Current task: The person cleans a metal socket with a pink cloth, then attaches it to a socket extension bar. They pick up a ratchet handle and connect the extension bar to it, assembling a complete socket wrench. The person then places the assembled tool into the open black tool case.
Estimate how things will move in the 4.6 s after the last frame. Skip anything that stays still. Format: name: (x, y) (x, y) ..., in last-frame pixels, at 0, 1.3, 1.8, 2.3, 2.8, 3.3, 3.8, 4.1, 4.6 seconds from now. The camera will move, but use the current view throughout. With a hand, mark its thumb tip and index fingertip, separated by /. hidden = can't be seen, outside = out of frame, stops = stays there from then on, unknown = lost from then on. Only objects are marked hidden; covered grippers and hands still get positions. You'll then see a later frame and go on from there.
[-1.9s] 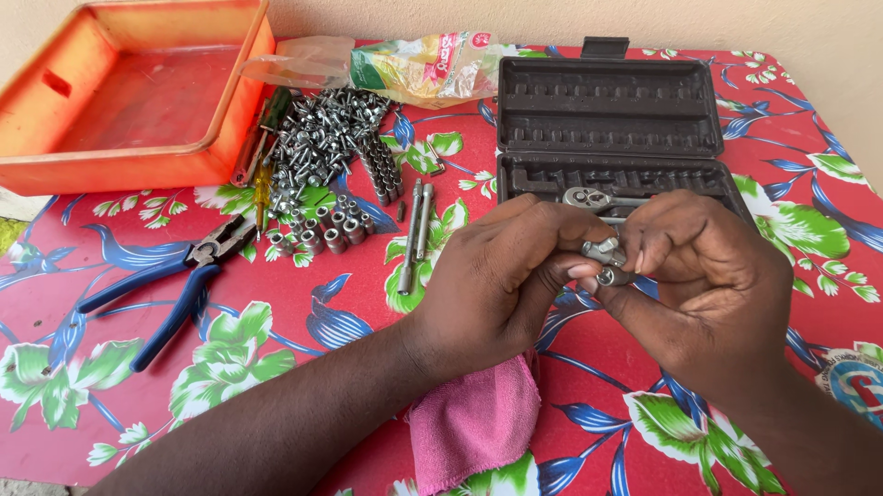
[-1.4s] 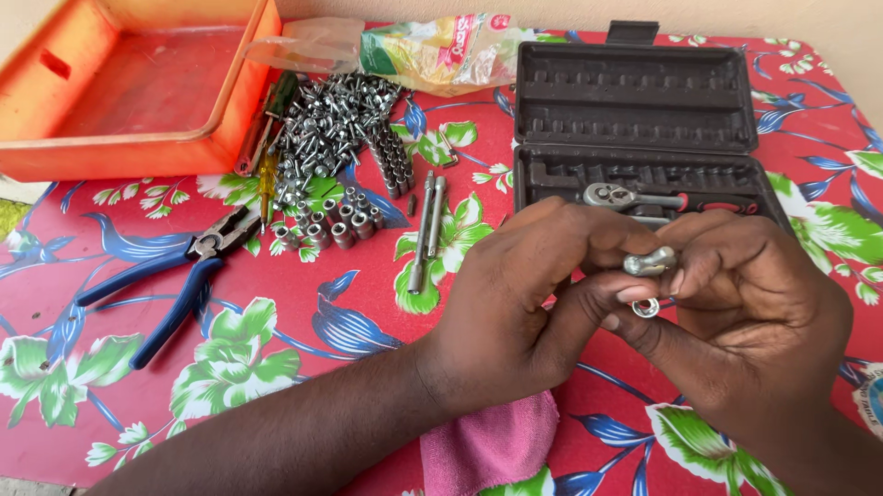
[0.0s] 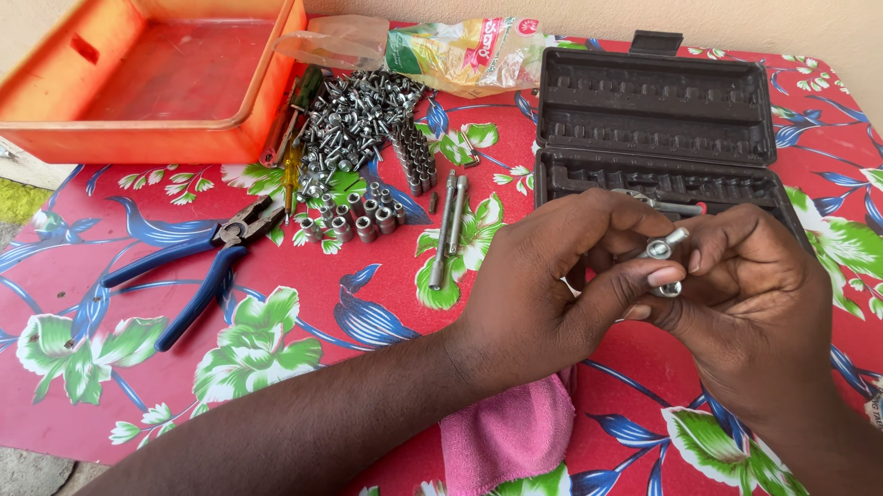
small metal socket: (669, 288) (669, 284) (667, 291) (660, 289) (663, 282) (671, 263) (669, 257) (673, 258) (689, 253)
metal sliding T-bar: (662, 247) (661, 243) (665, 249) (662, 246) (661, 243) (653, 230) (650, 240) (651, 242) (661, 247)
left hand: (659, 274)/(655, 238) (669, 273)/(659, 239) (670, 278)/(662, 242) (661, 271)/(663, 233) (659, 260)/(661, 227) (651, 247)/(648, 220) (647, 256)/(641, 228) (648, 260)/(643, 227) (662, 267)/(655, 234)
right hand: (650, 294)/(699, 274) (649, 304)/(695, 272) (647, 301)/(693, 278) (644, 298)/(689, 275) (646, 296)/(691, 273) (659, 277)/(698, 255) (660, 269)/(695, 244) (659, 266)/(699, 242) (681, 259)/(717, 237)

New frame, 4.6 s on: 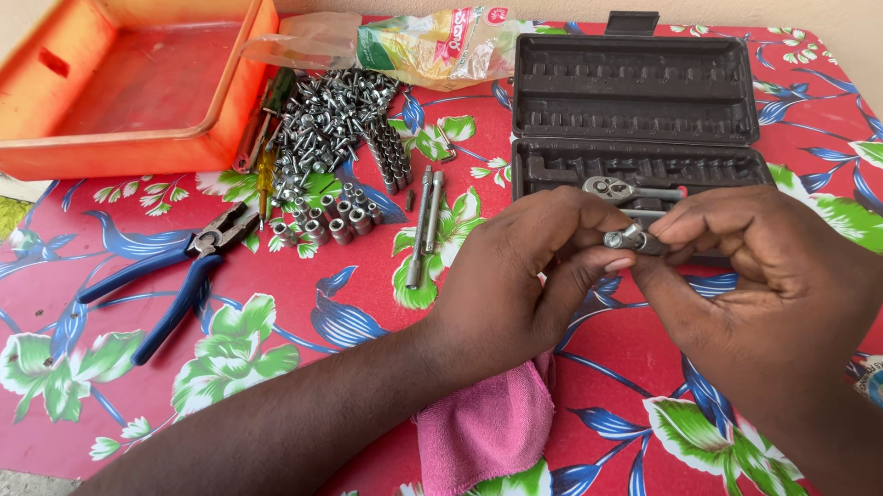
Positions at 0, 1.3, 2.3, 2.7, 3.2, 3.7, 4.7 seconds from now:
small metal socket: (650, 244) (624, 235) (623, 238) (643, 245) (639, 234) (637, 240) (622, 236)
metal sliding T-bar: (618, 240) (567, 267) (593, 239) (621, 260) (618, 249) (620, 255) (605, 242)
left hand: (620, 259)/(612, 227) (584, 227)/(583, 226) (588, 247)/(587, 234) (620, 278)/(600, 258) (611, 265)/(597, 252) (612, 271)/(604, 256) (592, 256)/(598, 227)
right hand: (644, 249)/(675, 226) (625, 242)/(643, 219) (621, 251)/(622, 229) (645, 252)/(635, 216) (650, 247)/(638, 215) (646, 245)/(631, 219) (607, 282)/(606, 204)

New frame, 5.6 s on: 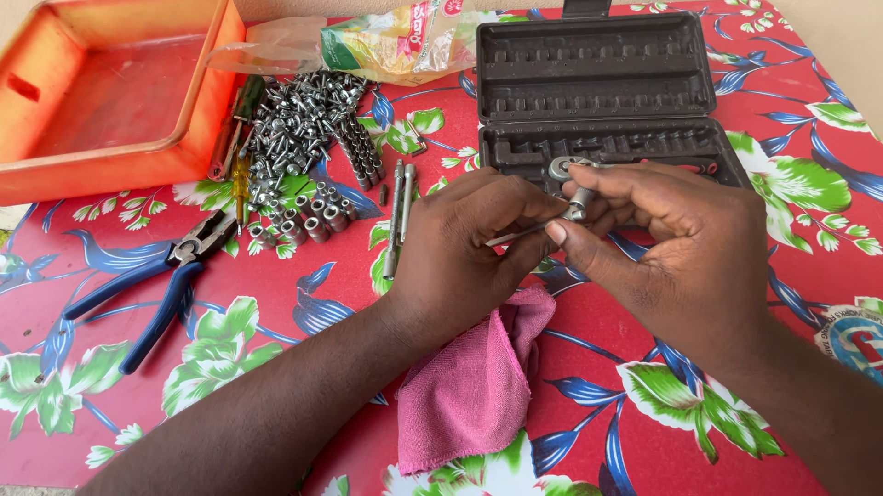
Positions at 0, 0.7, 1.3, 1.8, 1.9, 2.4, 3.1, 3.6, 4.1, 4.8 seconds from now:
small metal socket: (582, 200) (577, 200) (577, 195) (560, 192) (554, 186) (559, 168) (518, 204) (486, 175) (476, 175) (432, 144)
metal sliding T-bar: (524, 231) (516, 230) (551, 207) (531, 183) (525, 177) (553, 224) (594, 203) (562, 183) (551, 182) (501, 135)
left hand: (551, 238)/(553, 211) (546, 232)/(551, 205) (540, 222)/(547, 188) (529, 209)/(530, 166) (529, 194)/(528, 151) (543, 208)/(541, 153) (550, 236)/(544, 198) (521, 187)/(520, 173) (511, 184)/(506, 165) (467, 150)/(456, 141)
right hand: (562, 232)/(567, 169) (561, 226)/(567, 168) (559, 225)/(570, 164) (580, 208)/(567, 153) (572, 209)/(566, 161) (535, 243)/(531, 251) (599, 202)/(619, 187) (584, 212)/(602, 201) (591, 205)/(600, 202) (667, 197)/(672, 171)

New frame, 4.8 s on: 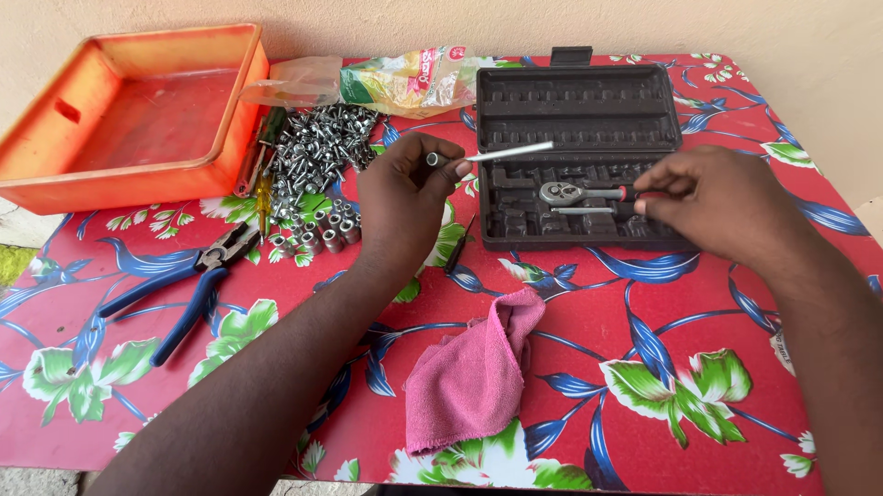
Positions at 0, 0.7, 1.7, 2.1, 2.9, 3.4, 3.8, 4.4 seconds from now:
small metal socket: (436, 160) (442, 165) (448, 173) (458, 178) (474, 189) (483, 196) (486, 182) (487, 180)
metal sliding T-bar: (497, 153) (506, 164) (510, 172) (523, 171) (537, 174) (535, 174) (534, 171) (526, 182)
black-handled socket driver: (618, 209) (618, 208) (615, 186) (654, 150) (641, 150) (644, 148) (639, 151) (617, 167)
left hand: (467, 165)/(457, 158) (474, 171)/(462, 166) (475, 175)/(463, 165) (486, 180)/(471, 170) (499, 187)/(485, 174) (498, 189)/(486, 182) stops
right hand: (643, 211)/(647, 189) (631, 185)/(630, 185) (630, 197)/(630, 167) (678, 138)/(664, 140) (659, 142)/(636, 142) (664, 137)/(647, 137) (657, 141)/(640, 147) (631, 155)/(617, 164)

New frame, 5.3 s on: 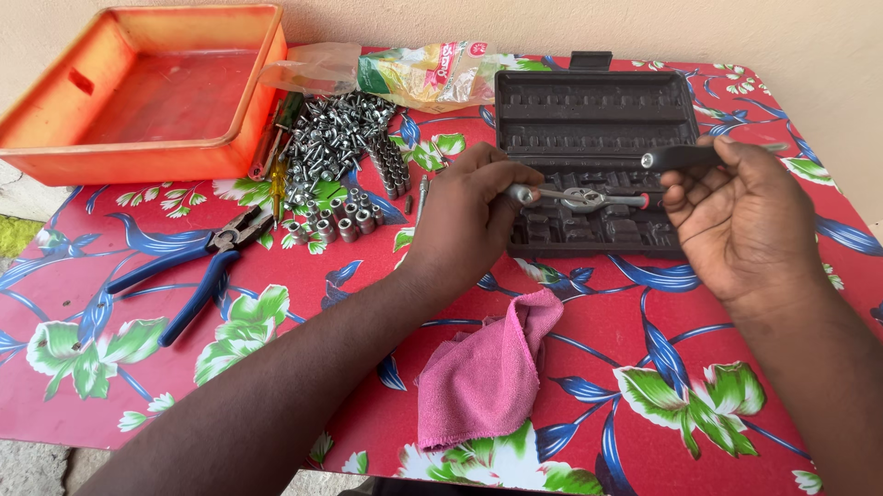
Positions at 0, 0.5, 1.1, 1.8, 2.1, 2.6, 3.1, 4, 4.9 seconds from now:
small metal socket: (524, 194) (522, 185) (556, 223) (561, 231) (536, 202) (497, 162) (486, 162) (485, 161) (519, 181)
metal sliding T-bar: (582, 197) (583, 189) (601, 202) (588, 197) (573, 183) (562, 169) (551, 173) (546, 177) (565, 208)
black-handled socket driver: (695, 157) (667, 180) (658, 186) (672, 170) (679, 157) (686, 147) (690, 163) (675, 158) (641, 208)
left hand: (524, 189)/(537, 171) (546, 193)/(544, 182) (554, 228)/(567, 197) (540, 232)/(559, 197) (531, 209)/(537, 180) (526, 170)/(518, 180) (514, 169)/(520, 193) (514, 163)/(516, 194) (545, 189)/(542, 206)
right hand: (728, 141)/(707, 150) (695, 161)/(671, 166) (681, 165)/(654, 172) (697, 155)/(679, 157) (703, 149)/(690, 159) (709, 143)/(702, 145) (668, 160)/(686, 143) (673, 152)/(668, 142) (602, 206)/(599, 214)

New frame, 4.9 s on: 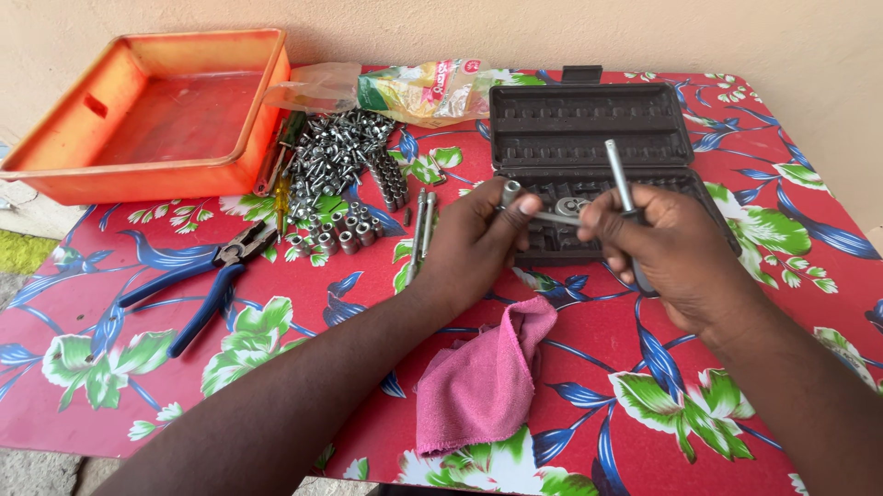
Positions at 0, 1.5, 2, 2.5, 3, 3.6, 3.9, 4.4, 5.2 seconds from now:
small metal socket: (510, 192) (469, 159) (363, 115) (408, 114) (417, 130) (400, 126) (414, 131) (424, 135) (411, 132)
metal sliding T-bar: (556, 218) (531, 180) (424, 101) (472, 131) (482, 148) (464, 129) (478, 143) (486, 151) (476, 139)
black-handled socket driver: (631, 216) (654, 184) (669, 197) (661, 219) (651, 220) (643, 227) (635, 227) (630, 227) (643, 223)
left hand: (535, 200)/(534, 216) (488, 175)/(489, 179) (387, 115)/(395, 129) (434, 126)/(444, 134) (443, 144)/(449, 150) (423, 134)/(430, 146) (436, 142)/(441, 155) (444, 147)/(450, 158) (431, 140)/(435, 153)
right hand: (592, 215)/(590, 223) (638, 189)/(618, 192) (635, 203)/(640, 185) (611, 220)/(627, 209) (628, 224)/(609, 206) (646, 226)/(605, 220) (626, 229)/(601, 218) (648, 232)/(603, 223) (712, 183)/(717, 180)

